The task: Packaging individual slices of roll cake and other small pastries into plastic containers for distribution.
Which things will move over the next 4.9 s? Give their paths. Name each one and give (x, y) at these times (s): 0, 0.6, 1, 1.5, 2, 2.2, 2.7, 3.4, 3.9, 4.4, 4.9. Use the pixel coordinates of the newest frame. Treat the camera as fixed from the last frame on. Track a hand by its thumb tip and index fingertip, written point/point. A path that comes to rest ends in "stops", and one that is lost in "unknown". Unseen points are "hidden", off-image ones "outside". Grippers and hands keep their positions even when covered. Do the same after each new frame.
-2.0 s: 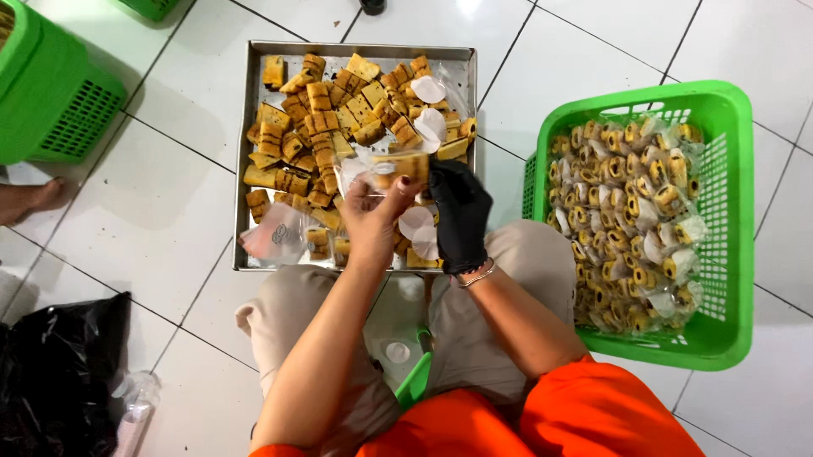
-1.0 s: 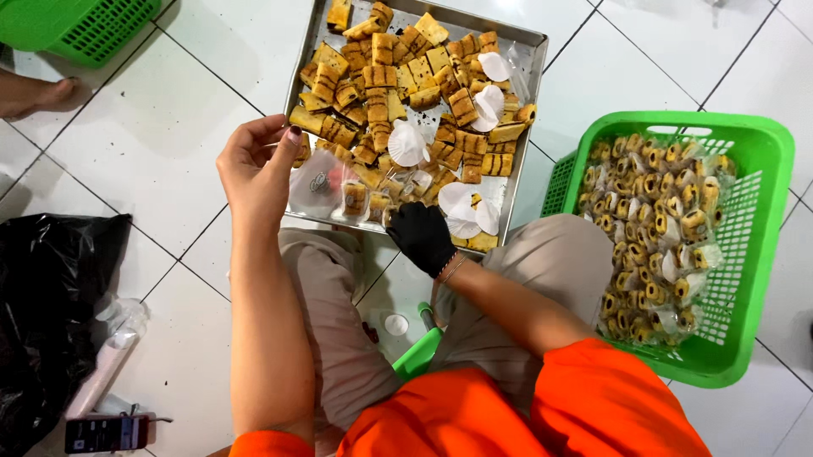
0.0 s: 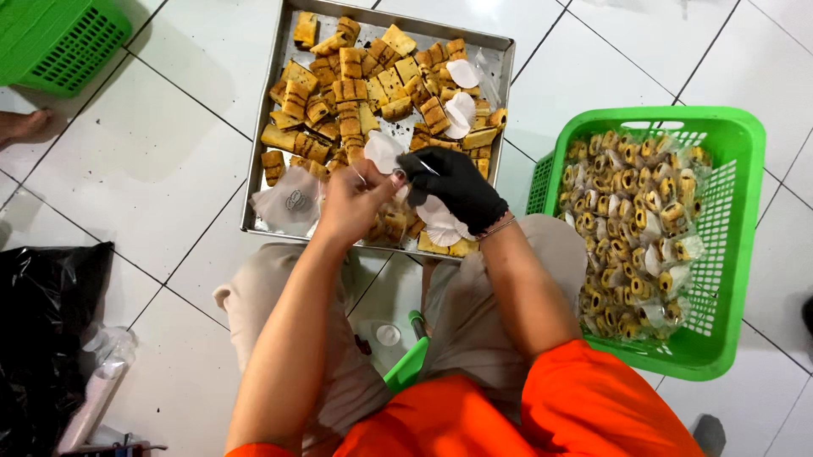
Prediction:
striped roll cake slice: (497, 118) (497, 118) (497, 118) (483, 128) (450, 162) (438, 204) (428, 213) (430, 191) (397, 187) (417, 179) (446, 154)
clear plastic wrapper: (391, 182) (399, 174) (354, 151) (313, 147) (293, 164) (305, 147) (380, 154) (390, 155) (398, 146) (388, 165) (418, 153)
left hand: (396, 179)/(386, 194) (380, 154)/(382, 159) (318, 135)/(322, 136) (275, 126)/(292, 135) (252, 137)/(272, 166) (265, 133)/(283, 159) (351, 138)/(371, 155) (361, 142)/(377, 161) (376, 147)/(395, 157) (364, 147)/(385, 153) (402, 159)/(401, 159)
right hand: (407, 174)/(407, 170) (405, 177)/(412, 180) (453, 156)/(455, 125) (464, 146)/(479, 136) (454, 165)/(456, 155) (429, 214)/(435, 189) (421, 225)/(426, 201) (423, 207)/(427, 183) (397, 198)/(403, 171) (404, 197)/(413, 163) (454, 161)/(474, 136)

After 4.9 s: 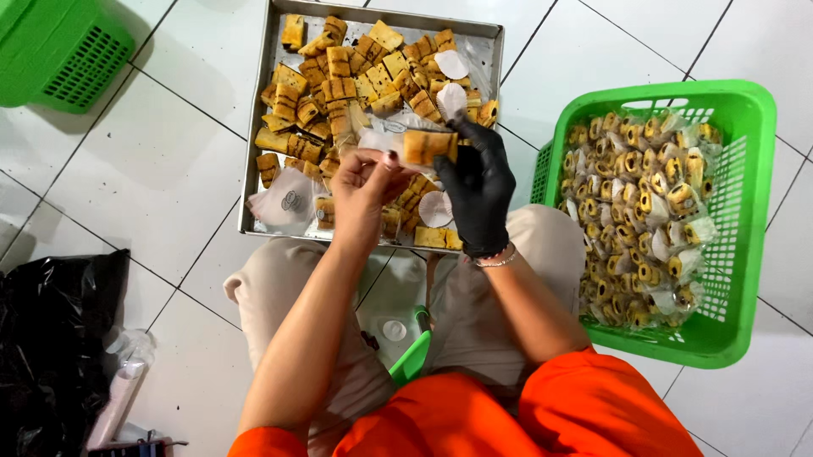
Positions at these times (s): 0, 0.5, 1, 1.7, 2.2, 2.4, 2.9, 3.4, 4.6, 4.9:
striped roll cake slice: (429, 147) (405, 170) (396, 219) stops
clear plastic wrapper: (404, 147) (401, 166) (394, 214) (395, 223) stops
striped roll cake slice: hidden hidden hidden hidden hidden (418, 111) (430, 152) (423, 179) (386, 172) (384, 173)
clear plastic wrapper: hidden hidden hidden (277, 168) (264, 150) (283, 158) (284, 154) (288, 148) (381, 149) (379, 143)
left hand: (388, 155)/(388, 155) (380, 188)/(375, 162) (274, 159)/(264, 146) (213, 163)/(199, 152) (276, 162)/(276, 166) (274, 142)/(285, 160) (269, 127)/(275, 152) (260, 132)/(278, 153) (361, 140)/(388, 143) (349, 144)/(378, 144)
right hand: (437, 153)/(455, 126) (431, 153)/(430, 152) (388, 236)/(387, 220) (305, 159)/(299, 153) (389, 110)/(398, 97) (411, 113)/(426, 99) (427, 155)/(433, 143) (410, 194)/(414, 165) (371, 170)/(389, 144) (370, 198)/(375, 152)

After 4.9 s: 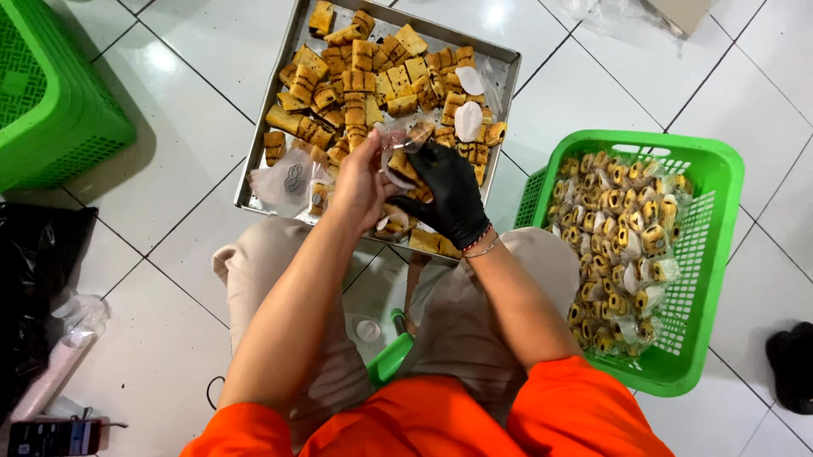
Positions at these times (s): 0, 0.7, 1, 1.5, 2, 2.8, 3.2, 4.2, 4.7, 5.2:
striped roll cake slice: (405, 166) (431, 133) (412, 122) (420, 166) (380, 228) (377, 226) (376, 225) hidden hidden hidden
clear plastic wrapper: (404, 137) (400, 137) (391, 125) (405, 167) (378, 228) (376, 226) (376, 225) hidden hidden hidden
striped roll cake slice: hidden hidden hidden hidden hidden hidden hidden (466, 180) (430, 210) (429, 196)
clear plastic wrapper: hidden hidden hidden hidden hidden (298, 151) (295, 102) (319, 101) (346, 125) (369, 136)
left hand: (372, 134)/(398, 140) (403, 142)/(403, 143) (423, 144)/(411, 137) (392, 181)/(390, 142) (354, 157)/(344, 142) (232, 121)/(244, 126) (253, 122)/(227, 114) (318, 116)/(315, 123) (342, 128)/(351, 134) (361, 130)/(366, 147)
right hand: (385, 189)/(398, 145) (437, 148)/(462, 122) (445, 140)/(445, 132) (442, 156)/(444, 156) (371, 240)/(382, 227) (302, 162)/(312, 142) (323, 132)/(326, 130) (446, 192)/(463, 164) (422, 223)/(423, 200) (416, 209)/(429, 174)

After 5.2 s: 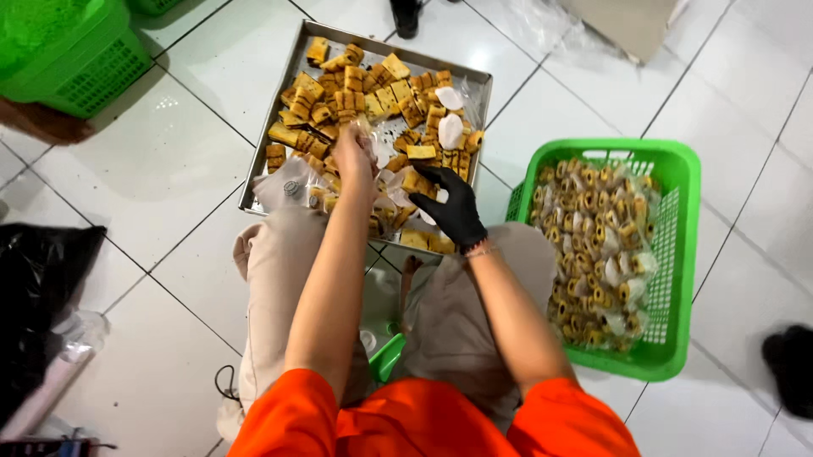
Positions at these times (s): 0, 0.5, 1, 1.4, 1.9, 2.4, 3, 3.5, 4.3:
striped roll cake slice: (418, 183) (415, 180) (405, 176) (424, 172) (422, 158) (421, 156) (401, 222) hidden hidden
clear plastic wrapper: (363, 135) (372, 151) (388, 145) (387, 147) (400, 143) (412, 157) (399, 223) hidden hidden
clear plastic wrapper: hidden hidden hidden hidden hidden hidden hidden (289, 154) (321, 132)
left hand: (357, 129)/(361, 144) (360, 133)/(373, 156) (377, 144)/(398, 140) (370, 148)/(392, 141) (397, 154)/(402, 149) (395, 184)/(377, 157) (267, 140)/(266, 133) (252, 140)/(256, 138) (319, 134)/(317, 152)
right hand: (407, 195)/(417, 163) (405, 188)/(411, 158) (399, 184)/(402, 159) (412, 181)/(424, 153) (431, 163)/(445, 145) (440, 156)/(446, 157) (395, 224)/(406, 218) (301, 169)/(318, 157) (406, 163)/(404, 143)

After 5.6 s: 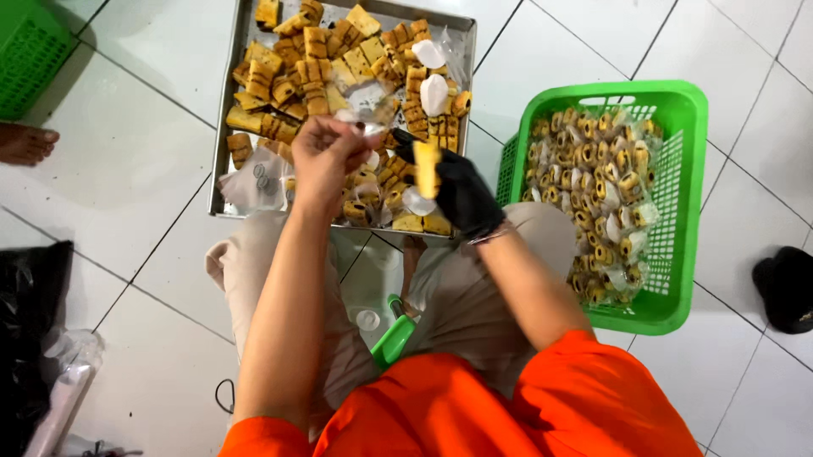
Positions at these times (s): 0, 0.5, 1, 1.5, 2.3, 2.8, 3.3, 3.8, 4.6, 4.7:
striped roll cake slice: (427, 169) (431, 158) (414, 202) (418, 206) (375, 185) (383, 170) (400, 146) (397, 167) (393, 212) (384, 213)
clear plastic wrapper: (368, 112) (372, 175) (337, 129) (346, 134) (352, 144) (348, 148) (367, 142) (386, 161) (392, 205) (385, 207)
left hand: (359, 131)/(349, 133) (378, 155)/(381, 159) (337, 128)/(338, 137) (313, 127)/(341, 147) (332, 127)/(371, 131) (334, 140)/(356, 135) (372, 143)/(373, 133) (353, 193)/(342, 149) (338, 233)/(289, 198) (336, 235)/(280, 190)
right hand: (428, 152)/(416, 133) (423, 174)/(424, 153) (412, 214)/(412, 191) (420, 214)/(421, 195) (379, 195)/(372, 153) (398, 169)/(384, 145) (415, 149)/(431, 132) (421, 154)/(418, 150) (376, 233)/(393, 163) (369, 242)/(382, 152)

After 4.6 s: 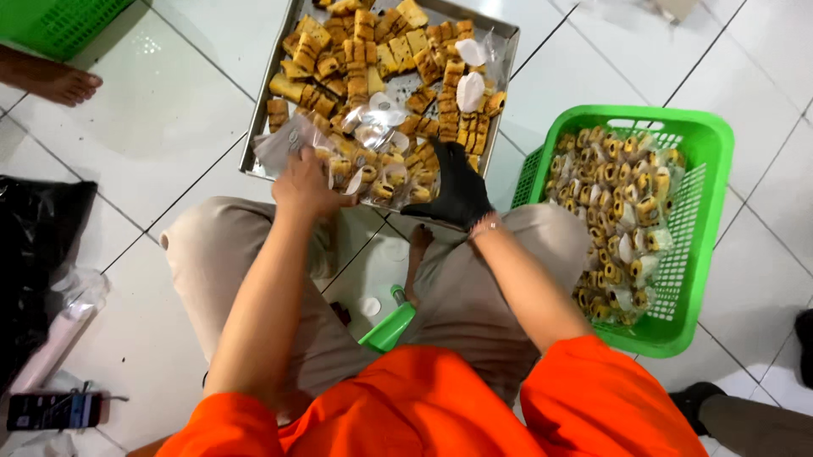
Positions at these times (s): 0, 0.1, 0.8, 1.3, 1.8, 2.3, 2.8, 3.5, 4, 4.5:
striped roll cake slice: (420, 188) (411, 189) hidden hidden (396, 188) hidden hidden hidden hidden hidden
clear plastic wrapper: (418, 184) (411, 186) hidden hidden (396, 185) hidden hidden hidden hidden hidden
left hand: (362, 204)/(321, 163) (359, 206)/(313, 155) (371, 214)/(342, 163) (370, 212)/(344, 163) (362, 215)/(348, 174) (366, 200)/(360, 154) (369, 205)/(370, 184) (370, 199)/(364, 161) stops
right hand: (398, 209)/(426, 144) (390, 218)/(416, 133) (390, 168)/(393, 160) (392, 176)/(396, 174) (380, 223)/(399, 150) (373, 218)/(367, 164) (372, 209)/(378, 160) (362, 206)/(379, 130) (367, 203)/(358, 158) (366, 195)/(366, 150)

